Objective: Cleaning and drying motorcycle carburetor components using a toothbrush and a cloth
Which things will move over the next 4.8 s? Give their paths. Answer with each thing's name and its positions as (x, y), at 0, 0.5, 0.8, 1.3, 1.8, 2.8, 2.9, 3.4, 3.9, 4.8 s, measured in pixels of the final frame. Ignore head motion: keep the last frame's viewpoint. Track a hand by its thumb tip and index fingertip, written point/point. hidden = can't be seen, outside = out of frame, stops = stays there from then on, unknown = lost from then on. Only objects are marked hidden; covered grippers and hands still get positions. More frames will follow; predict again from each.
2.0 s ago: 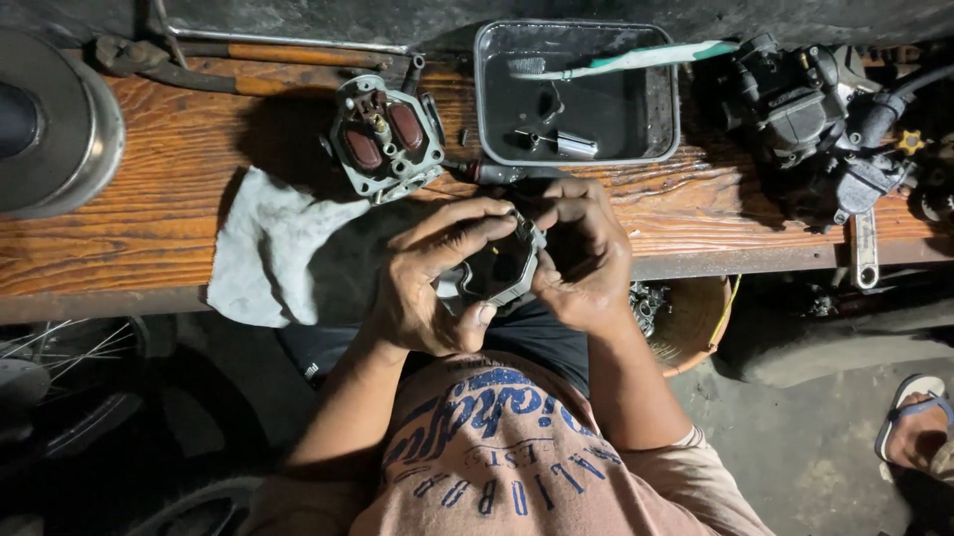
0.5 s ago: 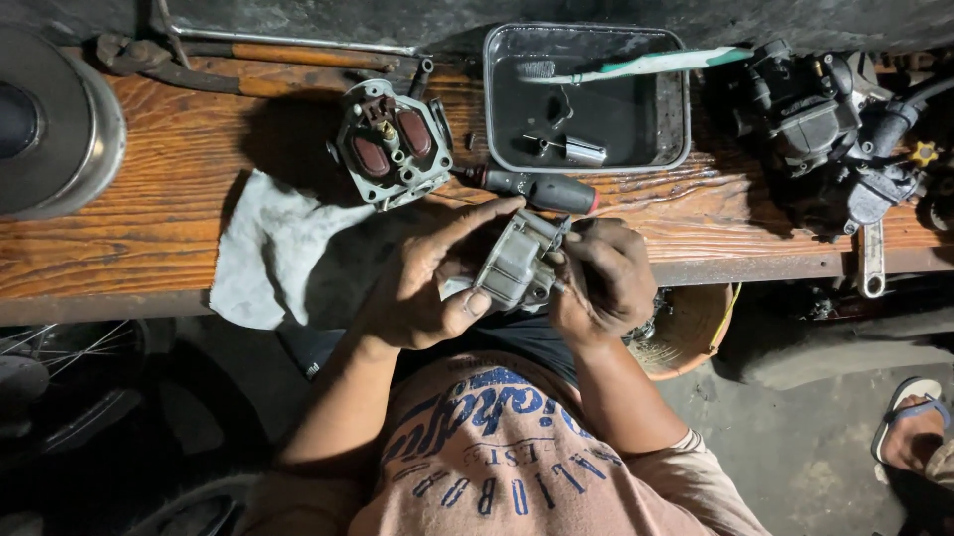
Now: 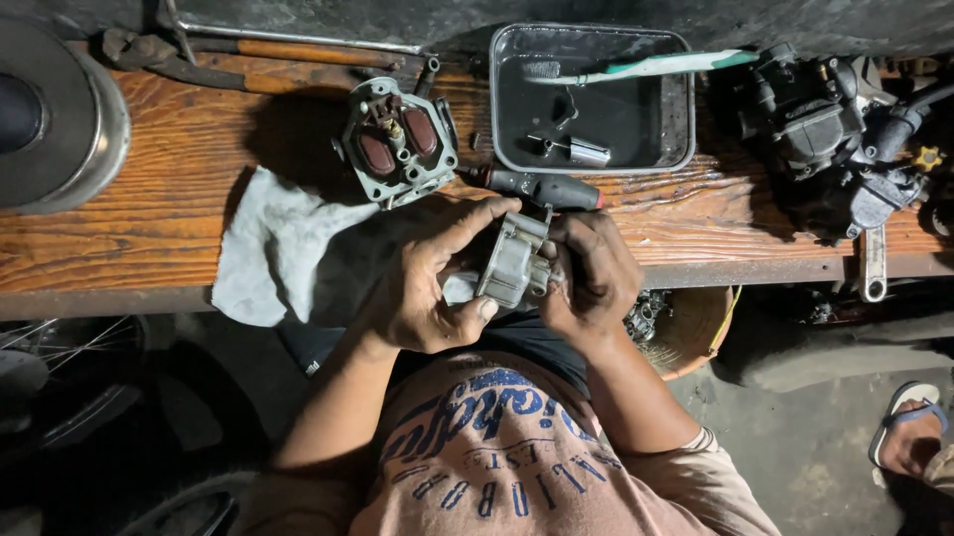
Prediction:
grey metal carburetor float bowl: (517, 261) (535, 263) (531, 263) (513, 264) (521, 259) (526, 242) (523, 243) (527, 240) (527, 235) (526, 244)
left hand: (495, 312)/(521, 214) (512, 318)/(535, 223) (510, 313)/(536, 212) (485, 300)/(522, 199) (491, 306)/(523, 212) (510, 284)/(507, 206) (509, 279)/(502, 210) (515, 271)/(514, 232) (517, 275)/(515, 229) (525, 276)/(517, 235)
right hand: (548, 246)/(546, 238) (570, 250)/(566, 248) (616, 237)/(607, 231) (604, 233)/(604, 228) (557, 252)/(561, 247) (641, 262)/(633, 249) (638, 254)/(633, 248) (561, 249)/(557, 228) (545, 271)/(554, 240) (558, 244)/(561, 233)

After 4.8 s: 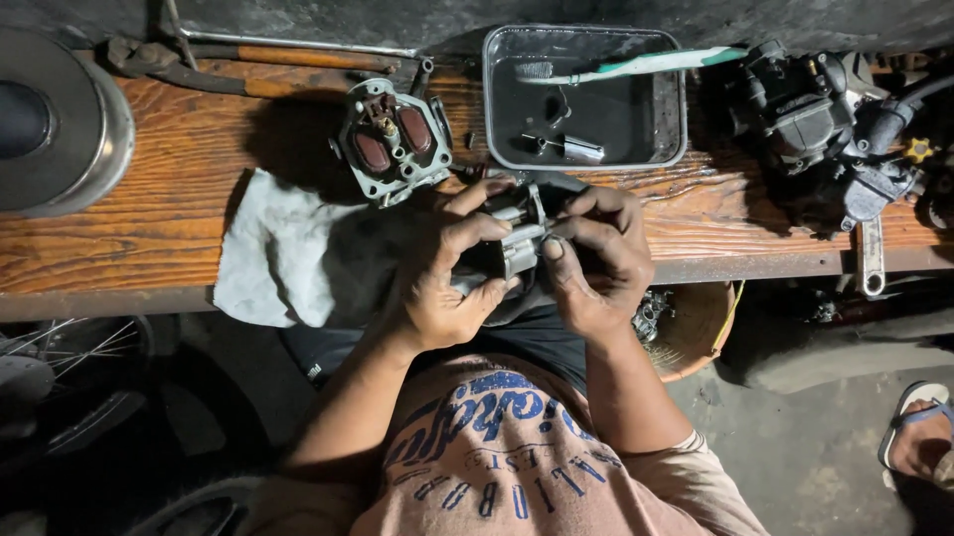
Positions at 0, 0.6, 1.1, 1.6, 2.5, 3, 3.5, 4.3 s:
grey metal carburetor float bowl: (519, 238) (538, 241) (519, 240) (534, 240) (511, 241) (503, 233) (515, 237) (522, 225)
left hand: (519, 270)/(509, 229) (523, 279)/(536, 244) (512, 276)/(498, 228) (525, 276)/(531, 238) (516, 293)/(464, 214) (500, 279)/(438, 217) (527, 290)/(461, 217) (523, 255)/(487, 216)
right hand: (551, 238)/(554, 228) (571, 205)/(564, 215) (558, 237)/(557, 231) (574, 203)/(573, 204) (564, 245)/(551, 206) (545, 260)/(546, 243) (590, 272)/(579, 257) (592, 236)/(597, 229)

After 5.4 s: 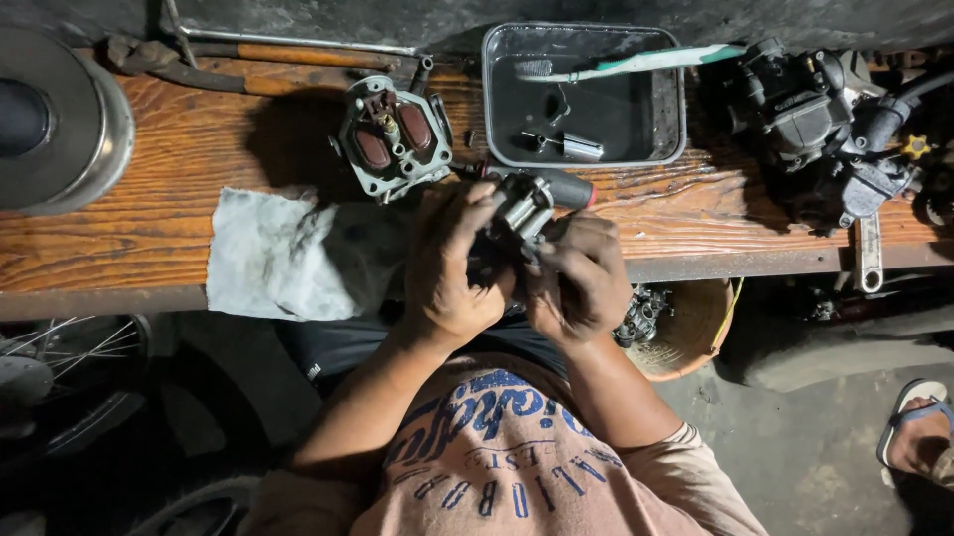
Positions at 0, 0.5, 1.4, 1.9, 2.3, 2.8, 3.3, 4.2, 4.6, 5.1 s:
grey metal carburetor float bowl: (517, 211) (528, 218) (530, 212) (514, 215) (500, 212) (471, 244) (530, 255) (609, 233) (595, 230) (565, 225)
stained light grey cloth: (365, 259) (363, 262) (366, 259) (361, 260) (362, 260) (357, 267) (356, 267) (385, 262) stops
left hand: (508, 241)/(503, 209) (509, 236)/(530, 219) (514, 241)/(527, 219) (513, 239)/(494, 205) (505, 240)/(462, 190) (504, 285)/(411, 207) (541, 286)/(519, 256) (513, 257)/(515, 245) (459, 251)/(462, 238) (527, 253)/(486, 205)
right hand: (538, 257)/(541, 250) (574, 240)/(589, 234) (534, 278)/(539, 267) (545, 253)/(545, 231) (539, 258)/(535, 243) (548, 228)/(546, 213) (541, 292)/(592, 192) (649, 270)/(664, 168) (634, 277)/(662, 169) (563, 278)/(632, 174)

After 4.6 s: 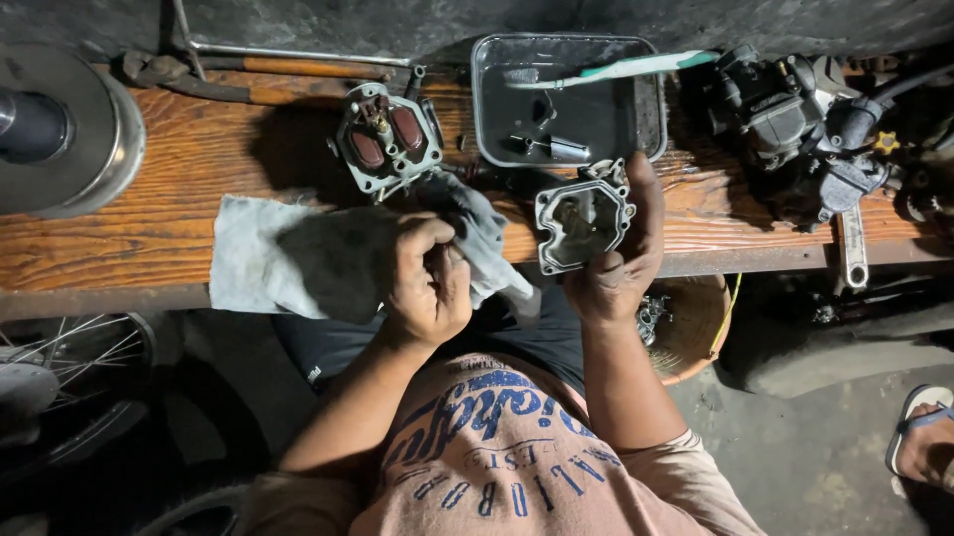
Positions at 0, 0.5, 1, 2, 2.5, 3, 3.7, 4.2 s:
grey metal carburetor float bowl: (581, 223) (551, 217) (532, 230) (546, 234) (544, 235) (555, 241) (540, 233) (538, 220)
stained light grey cloth: (380, 259) (378, 256) (375, 258) (373, 259) (371, 256) (325, 266) (267, 242) (199, 220)
left hand: (450, 243)/(453, 230) (516, 244)/(476, 199) (489, 233)/(472, 210) (462, 241)/(463, 225) (473, 232)/(464, 228) (340, 237)/(320, 234) (284, 162)/(254, 95) (252, 92)/(160, 40)
right hand: (618, 266)/(644, 164) (550, 268)/(614, 169) (543, 281)/(599, 178) (568, 274)/(616, 174) (565, 276)/(615, 177) (586, 276)/(626, 184) (562, 272)/(611, 181) (558, 267)/(618, 158)

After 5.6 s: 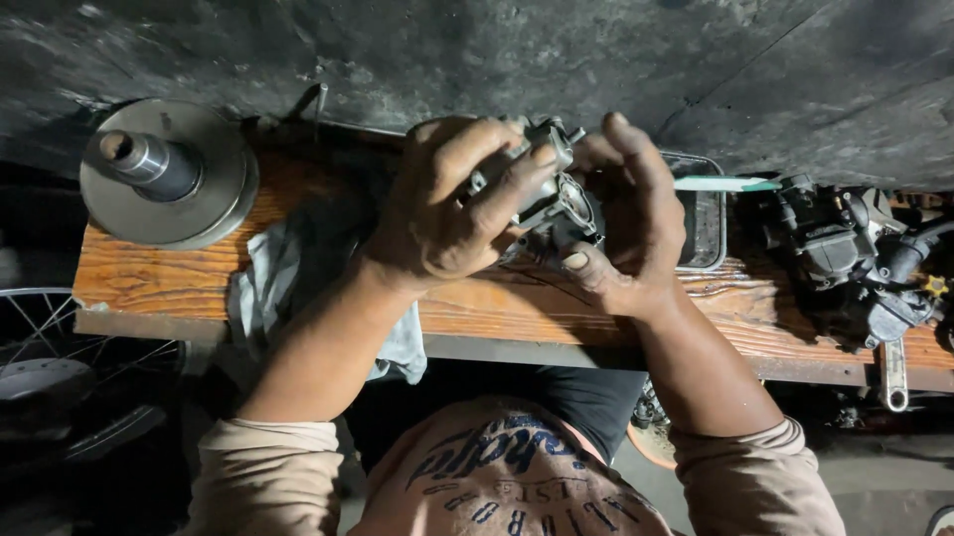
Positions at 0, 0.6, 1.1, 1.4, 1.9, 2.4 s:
grey metal carburetor float bowl: (540, 194) (550, 204) (518, 176) (506, 183) (493, 203) (491, 208)
left hand: (540, 169)/(539, 157) (538, 224)/(504, 117) (513, 224)/(492, 123) (516, 236)/(500, 123) (471, 241)/(485, 154) (472, 247)/(480, 178)
right hand: (579, 255)/(619, 128) (575, 246)/(597, 182) (575, 183)/(593, 130) (541, 233)/(555, 143) (523, 239)/(534, 163) (521, 239)/(527, 171)

